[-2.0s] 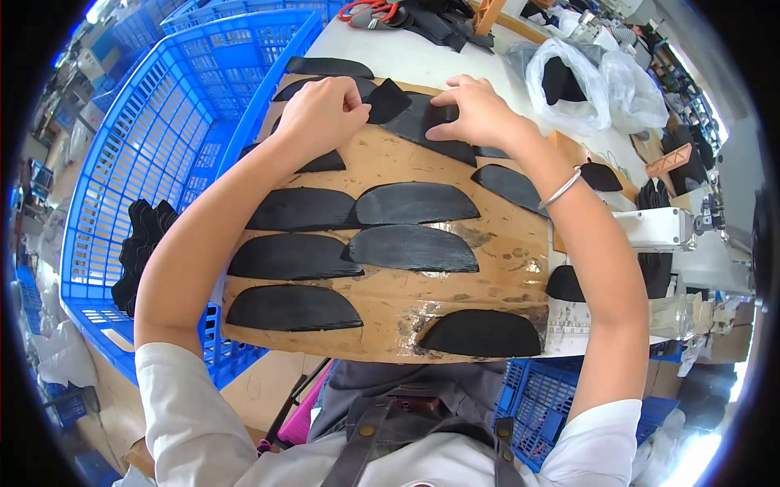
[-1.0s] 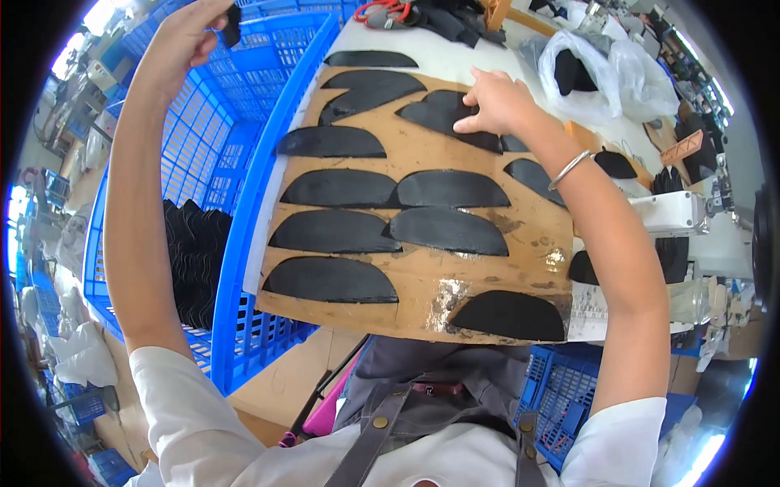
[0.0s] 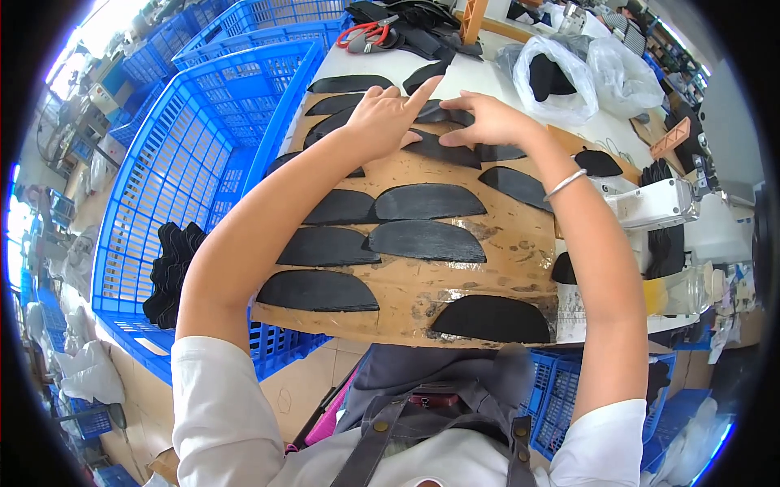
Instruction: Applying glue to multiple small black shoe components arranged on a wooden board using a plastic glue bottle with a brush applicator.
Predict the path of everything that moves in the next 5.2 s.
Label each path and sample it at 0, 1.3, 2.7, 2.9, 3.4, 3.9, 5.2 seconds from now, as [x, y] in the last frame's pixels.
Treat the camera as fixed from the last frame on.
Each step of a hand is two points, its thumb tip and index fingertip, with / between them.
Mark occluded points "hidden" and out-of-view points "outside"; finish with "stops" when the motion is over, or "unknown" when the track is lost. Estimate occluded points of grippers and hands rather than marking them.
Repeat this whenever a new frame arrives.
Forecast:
black half-oval shoe piece: [424, 75] [423, 73] hidden hidden hidden [379, 145] outside
black half-oval shoe piece: [441, 149] [430, 146] stops
black half-oval shoe piece: [502, 152] [489, 145] [488, 146] [492, 143] [504, 148] [519, 154] [519, 154]
left hand: [412, 136]/[433, 76] [409, 132]/[435, 73] [368, 79]/[358, 25] [374, 97]/[370, 38] [366, 115]/[367, 57] [362, 89]/[364, 133] [460, 482]/outside
right hand: [444, 142]/[448, 109] [486, 163]/[493, 129] [483, 162]/[486, 122] [486, 157]/[492, 138] [485, 146]/[485, 150] [499, 138]/[495, 133] outside/[514, 484]

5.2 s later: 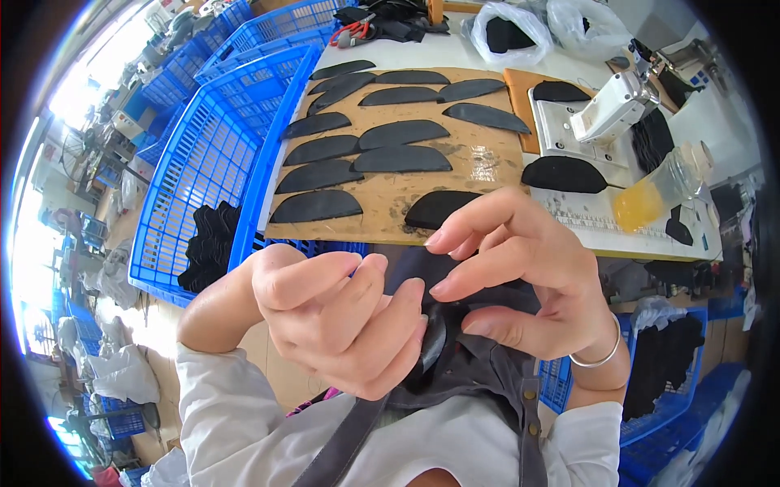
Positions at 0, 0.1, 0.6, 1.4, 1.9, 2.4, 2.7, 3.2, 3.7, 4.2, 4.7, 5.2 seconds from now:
black half-oval shoe piece: [430, 343] [433, 341] [432, 343] [464, 258] [484, 255] [421, 213] [419, 233] [396, 113] [402, 116] [406, 116] [406, 115] [398, 114]
left hand: [396, 305]/[410, 324] [401, 312]/[414, 323] [396, 317]/[407, 323] [342, 237]/[366, 222] [449, 282]/[488, 252] [389, 217]/[395, 208] [397, 229]/[421, 208] [373, 109]/[374, 111] [376, 119]/[372, 107] [373, 116]/[369, 116] [372, 115]/[366, 111] [372, 112]/[370, 109]
right hand: [458, 337]/[442, 288] [459, 344]/[445, 300] [457, 322]/[459, 309] [544, 301]/[549, 312] [528, 230]/[532, 225] [526, 197]/[523, 174] [469, 214]/[462, 198] [425, 104]/[432, 101] [429, 108]/[436, 105] [436, 107]/[440, 105] [439, 100]/[446, 97] [553, 212]/[553, 204]

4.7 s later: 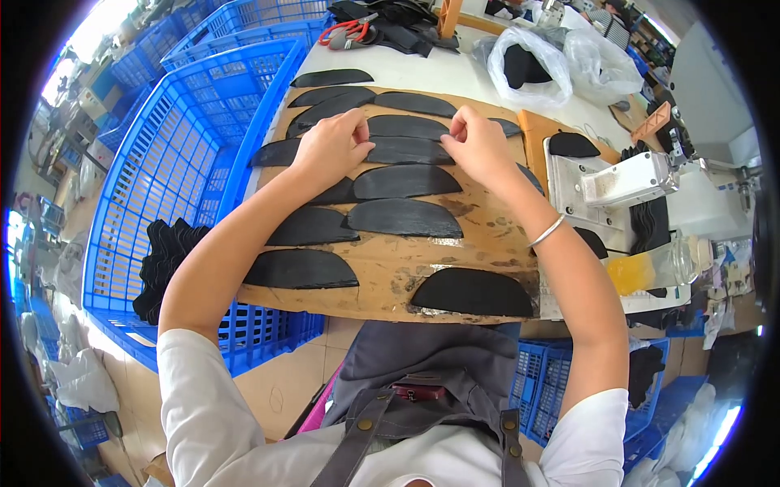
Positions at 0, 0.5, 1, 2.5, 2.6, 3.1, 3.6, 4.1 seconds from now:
plastic bottle of yellow glue: [656, 265] [656, 265] [656, 265] [656, 265] [656, 265] [656, 265] [660, 264] [554, 378]
left hand: [369, 145]/[361, 138] [368, 141]/[366, 137] [365, 142]/[364, 140] [314, 87]/[314, 85] [314, 85]/[312, 84] [383, 99]/[364, 137] [521, 378]/[527, 367] [556, 407]/[558, 353]
right hand: [449, 138]/[457, 135] [558, 288]/[560, 280] [580, 328]/[582, 321] [462, 163]/[468, 160] [463, 163]/[471, 158] [560, 303]/[569, 291] [632, 265]/[657, 254] [528, 387]/[570, 377]

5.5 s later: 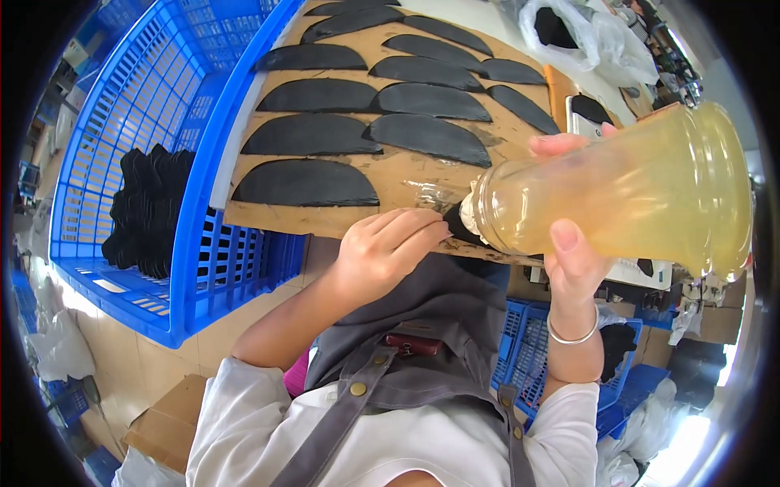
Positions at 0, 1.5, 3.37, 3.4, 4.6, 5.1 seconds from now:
plastic bottle of yellow glue: [609, 195] [629, 227] [591, 307] [591, 304] [610, 300] [625, 297]
black half-oval shoe piece: [461, 223] [461, 223] [519, 226] [518, 226] [362, 14] [363, 13]
left hand: [426, 242]/[440, 228] [425, 240]/[438, 227] [520, 242]/[521, 235] [519, 242]/[520, 235] [358, 7]/[343, 11] outside
right hand: [559, 224]/[606, 118] [590, 235]/[630, 193] [615, 302]/[596, 266] [613, 297]/[593, 262] [632, 298]/[611, 260] [640, 311]/[631, 259]

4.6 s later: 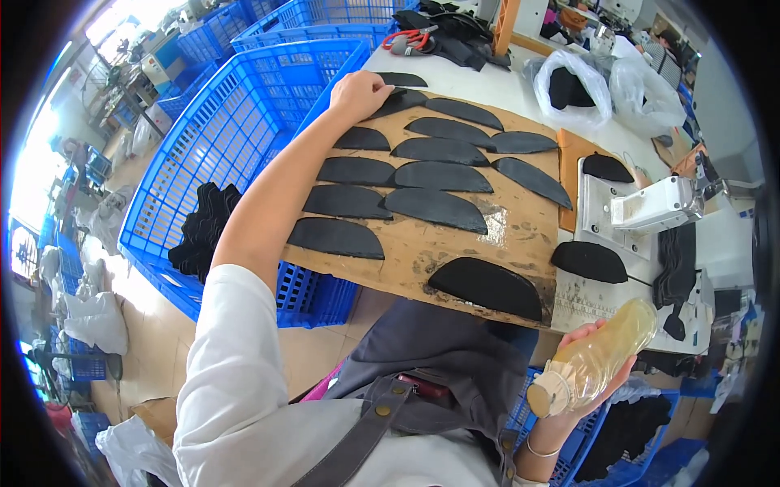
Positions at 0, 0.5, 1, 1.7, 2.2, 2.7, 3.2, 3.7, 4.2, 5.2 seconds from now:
plastic bottle of yellow glue: [595, 359] [618, 355] [589, 253] [566, 244] [624, 346] [620, 313] [627, 376] [599, 348] [589, 324] [603, 329]
black half-oval shoe piece: [486, 286] [486, 286] [486, 286] [486, 286] [486, 286] [486, 286] [486, 286] [510, 285] [378, 122] [358, 133]
left hand: [390, 91]/[379, 94] [413, 75]/[400, 67] [428, 287]/[428, 278] [423, 289]/[428, 280] [423, 284]/[424, 278] [421, 282]/[420, 278] [493, 317]/[502, 295] [503, 299]/[499, 285] [376, 100]/[360, 100] [411, 203]/[402, 198]
right hand: [632, 360]/[607, 320] [641, 373]/[635, 318] [503, 289]/[545, 227] [472, 281]/[485, 264] [575, 339]/[625, 291] [539, 333]/[571, 303] [633, 395]/[643, 347] [610, 374]/[613, 304] [597, 349]/[600, 285] [609, 355]/[619, 281]

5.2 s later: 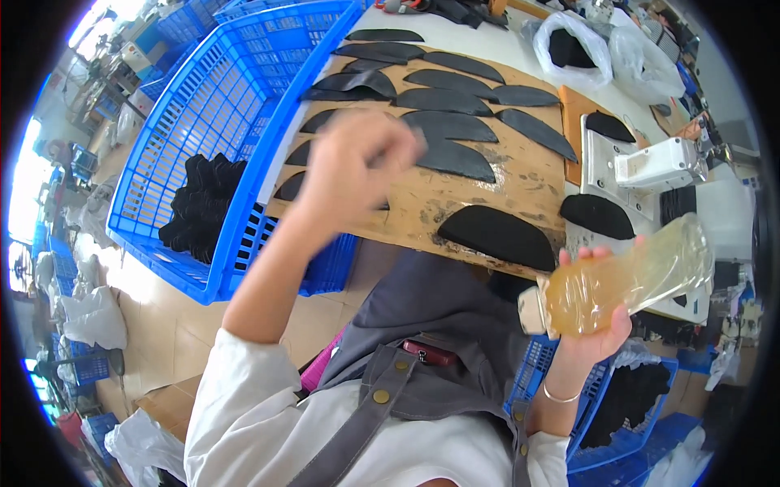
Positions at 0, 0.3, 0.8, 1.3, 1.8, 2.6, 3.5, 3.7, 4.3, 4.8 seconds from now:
plastic bottle of yellow glue: [619, 280] [597, 205] [599, 187] [600, 219] [667, 323] [604, 285] [607, 288] [607, 289] [586, 192] [599, 194]
black half-oval shoe piece: [497, 235] [497, 235] [497, 235] [497, 235] [497, 235] [531, 236] [349, 105] [341, 114] [328, 124] [328, 124]
left hand: [411, 149]/[401, 144] [426, 241]/[434, 229] [425, 238]/[432, 229] [425, 237]/[429, 229] [449, 243]/[444, 226] [513, 243]/[511, 231] [344, 125]/[338, 122] [334, 118]/[321, 118] [422, 244]/[433, 232] [421, 240]/[432, 229]
right hand: [629, 307]/[630, 232] [523, 229]/[593, 168] [512, 221]/[545, 183] [493, 246]/[540, 187] [637, 303]/[671, 284] [632, 310]/[616, 234] [629, 312]/[615, 241] [630, 316]/[617, 243] [484, 218]/[539, 160] [518, 223]/[552, 182]

